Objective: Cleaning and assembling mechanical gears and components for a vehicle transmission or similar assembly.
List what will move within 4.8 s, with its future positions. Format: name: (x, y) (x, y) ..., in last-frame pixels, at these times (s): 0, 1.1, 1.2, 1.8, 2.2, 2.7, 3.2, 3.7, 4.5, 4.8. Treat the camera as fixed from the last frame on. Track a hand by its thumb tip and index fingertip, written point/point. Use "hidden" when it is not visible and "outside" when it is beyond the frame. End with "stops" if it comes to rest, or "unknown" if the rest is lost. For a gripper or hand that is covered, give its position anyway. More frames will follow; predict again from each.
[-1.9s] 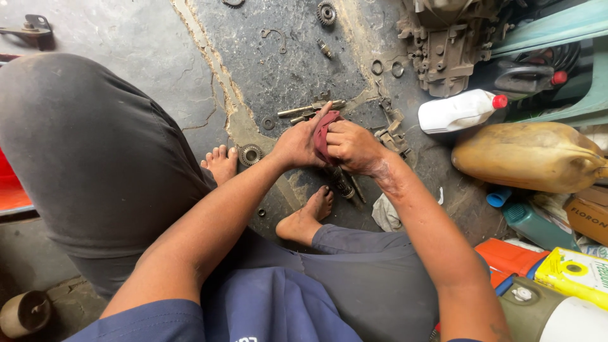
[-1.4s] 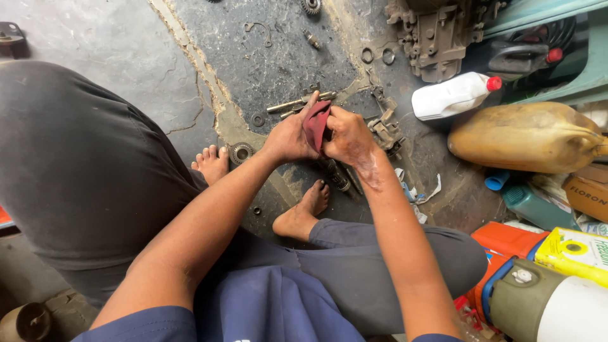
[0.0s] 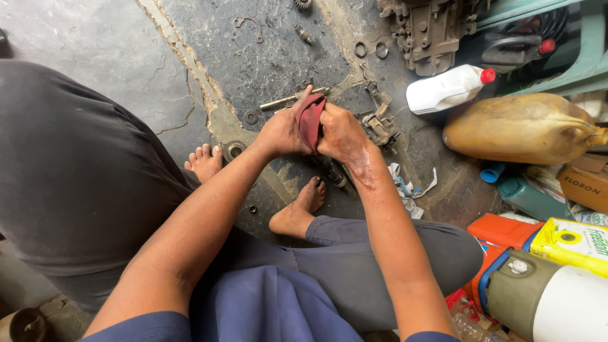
dark red cloth rag: (310, 121) (305, 121) (308, 121) (305, 126) (308, 121) (313, 127) (316, 126) (388, 125) (324, 126) (311, 115)
left hand: (318, 150)/(310, 84) (317, 151)/(314, 89) (317, 151)/(314, 89) (314, 157)/(312, 85) (314, 151)/(310, 83) (311, 155)/(313, 84) (313, 154)/(310, 82) (307, 158)/(316, 94) (306, 154)/(314, 102) (306, 152)/(310, 106)
right hand: (310, 131)/(306, 115) (310, 133)/(311, 119) (312, 135)/(310, 116) (315, 147)/(304, 138) (316, 132)/(315, 123) (318, 144)/(307, 133) (319, 133)/(318, 128) (423, 120)/(408, 104) (317, 125)/(318, 113) (316, 134)/(303, 126)

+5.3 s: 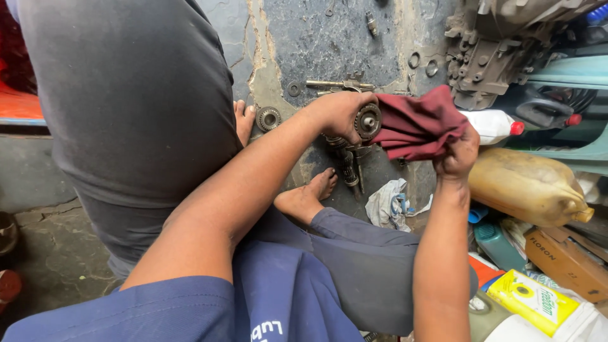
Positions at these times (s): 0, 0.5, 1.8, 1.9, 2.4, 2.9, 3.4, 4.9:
dark red cloth rag: (420, 124) (370, 143) (386, 135) (382, 135) (378, 142) (373, 143) (377, 144) (346, 156)
left hand: (355, 144)/(375, 106) (361, 141)/(372, 97) (372, 135)/(378, 89) (370, 134)/(378, 88) (369, 140)/(377, 98) (368, 137)/(376, 96) (372, 139)/(382, 104) (362, 149)/(370, 106)
right hand: (434, 133)/(429, 114) (371, 131)/(369, 120) (397, 117)/(399, 112) (384, 118)/(390, 109) (377, 132)/(374, 121) (383, 113)/(387, 117) (379, 127)/(388, 124) (361, 124)/(365, 127)

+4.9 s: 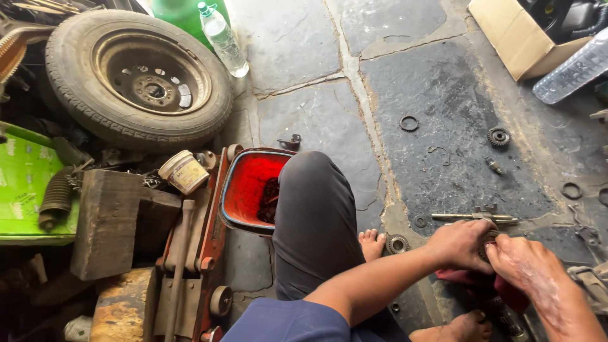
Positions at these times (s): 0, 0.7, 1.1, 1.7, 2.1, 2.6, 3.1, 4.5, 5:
dark red cloth rag: (485, 283) (455, 278) (468, 262) (476, 258) (456, 265) (524, 290) hidden (503, 298) (503, 298)
transmission shaft with stacked gears: (489, 243) (485, 251) (482, 242) (478, 239) (484, 249) (490, 252) (485, 260) (474, 260) (476, 231)
left hand: (493, 272)/(493, 228) (492, 279)/(491, 231) (490, 261)/(484, 223) (487, 259)/(490, 220) (489, 260)/(491, 221) (483, 265)/(496, 227) (485, 270)/(496, 233) (488, 279)/(497, 252) (493, 256)/(490, 215)
right hand: (492, 248)/(502, 251) (495, 261)/(487, 252) (486, 241)/(495, 241) (491, 244)/(495, 237) (492, 252)/(484, 246) (545, 292)/(536, 288) (503, 277)/(502, 246) (495, 289)/(496, 254) (543, 288)/(542, 274)

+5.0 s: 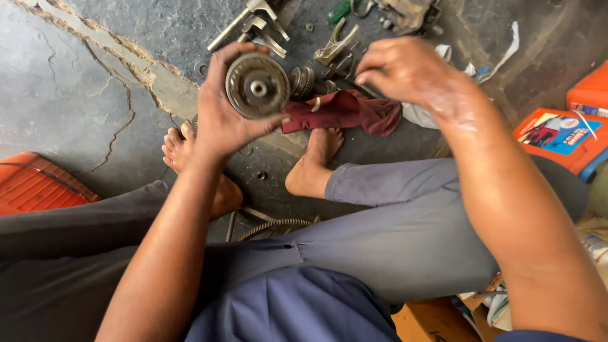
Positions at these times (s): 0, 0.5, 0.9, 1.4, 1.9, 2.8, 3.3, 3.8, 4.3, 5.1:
dark red cloth rag: (342, 112) (342, 112) (342, 112) (342, 112) (342, 112) (342, 112) (342, 112) (342, 112) (326, 123) (412, 141)
transmission shaft with stacked gears: (257, 87) (264, 95) (285, 100) (287, 95) (273, 92) (275, 93) (273, 89) (271, 99) stops
small steel nut: (261, 176) (261, 176) (261, 176) (261, 176) (261, 176) (261, 176) (261, 176) (261, 176) (286, 172) (387, 158)
left hand: (290, 122)/(252, 53) (294, 123)/(252, 50) (308, 136)/(281, 62) (311, 130)/(281, 63) (291, 131)/(265, 54) (267, 88)/(269, 48) (237, 61)/(242, 39) (253, 165)/(241, 164) (273, 177)/(273, 175) (376, 173)/(391, 150)
right hand: (361, 88)/(354, 69) (363, 138)/(342, 113) (356, 131)/(338, 108) (318, 136)/(303, 71) (294, 122)/(280, 53) (300, 116)/(286, 45) (305, 118)/(286, 43) (355, 120)/(343, 100) (357, 135)/(347, 122) (448, 143)/(431, 115)

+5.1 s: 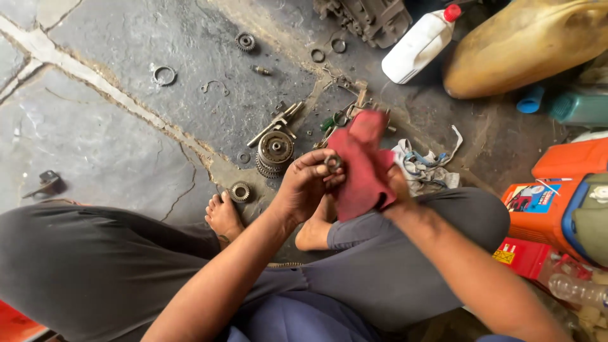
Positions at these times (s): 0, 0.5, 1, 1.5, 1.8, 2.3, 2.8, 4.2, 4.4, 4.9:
dark red cloth rag: (361, 166) (334, 149) (337, 185) (355, 125) (327, 139) (310, 178) (314, 173) (302, 169) (306, 158) (298, 156)
small steel nut: (333, 163) (297, 155) (292, 159) (294, 146) (301, 148) (294, 150) (338, 158) hidden hidden hidden
left hand: (326, 172)/(333, 157) (318, 172)/(315, 153) (321, 181)/(318, 155) (321, 172)/(315, 148) (323, 174)/(319, 149) (316, 177)/(316, 152) (305, 175)/(308, 180) (320, 170)/(313, 153) (316, 163)/(314, 150) (303, 152)/(317, 150)
right hand: (377, 156)/(363, 144) (349, 177)/(346, 175) (375, 176)/(351, 167) (396, 142)/(393, 132) (349, 175)/(348, 166) (355, 175)/(315, 170) (364, 169)/(355, 165) (341, 176)/(321, 165) (327, 186)/(320, 167) (308, 187)/(315, 170)

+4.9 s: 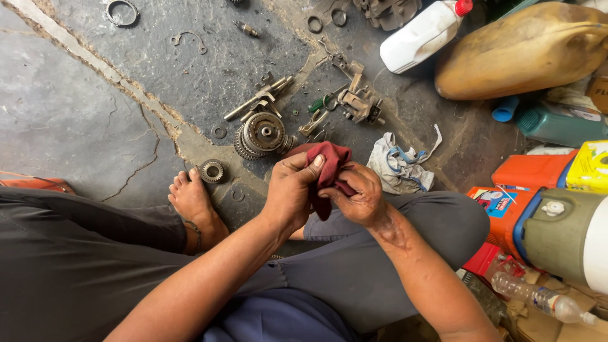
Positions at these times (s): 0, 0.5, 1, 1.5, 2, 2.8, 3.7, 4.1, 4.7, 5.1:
dark red cloth rag: (328, 169) (326, 175) (333, 176) (329, 187) (329, 194) (330, 168) (327, 179) (325, 203) (327, 191) (349, 168)
small steel nut: hidden (344, 170) (353, 172) (351, 184) (349, 198) (359, 163) (318, 161) (307, 142) (318, 159) (334, 169)
left hand: (321, 157)/(335, 157) (316, 152)/(321, 144) (312, 159)/(336, 153) (337, 184)/(339, 179) (336, 191)/(347, 181) (335, 178)/(340, 157) (323, 166)/(325, 147) (308, 149)/(318, 136) (310, 159)/(325, 144) (337, 182)/(338, 154)
right hand: (319, 195)/(330, 178) (345, 184)/(344, 175) (349, 180)/(348, 172) (338, 193)/(341, 196) (353, 206)/(345, 199) (371, 166)/(358, 155) (335, 196)/(320, 181) (375, 207)/(346, 162) (387, 193)/(347, 156) (390, 198)/(366, 168)

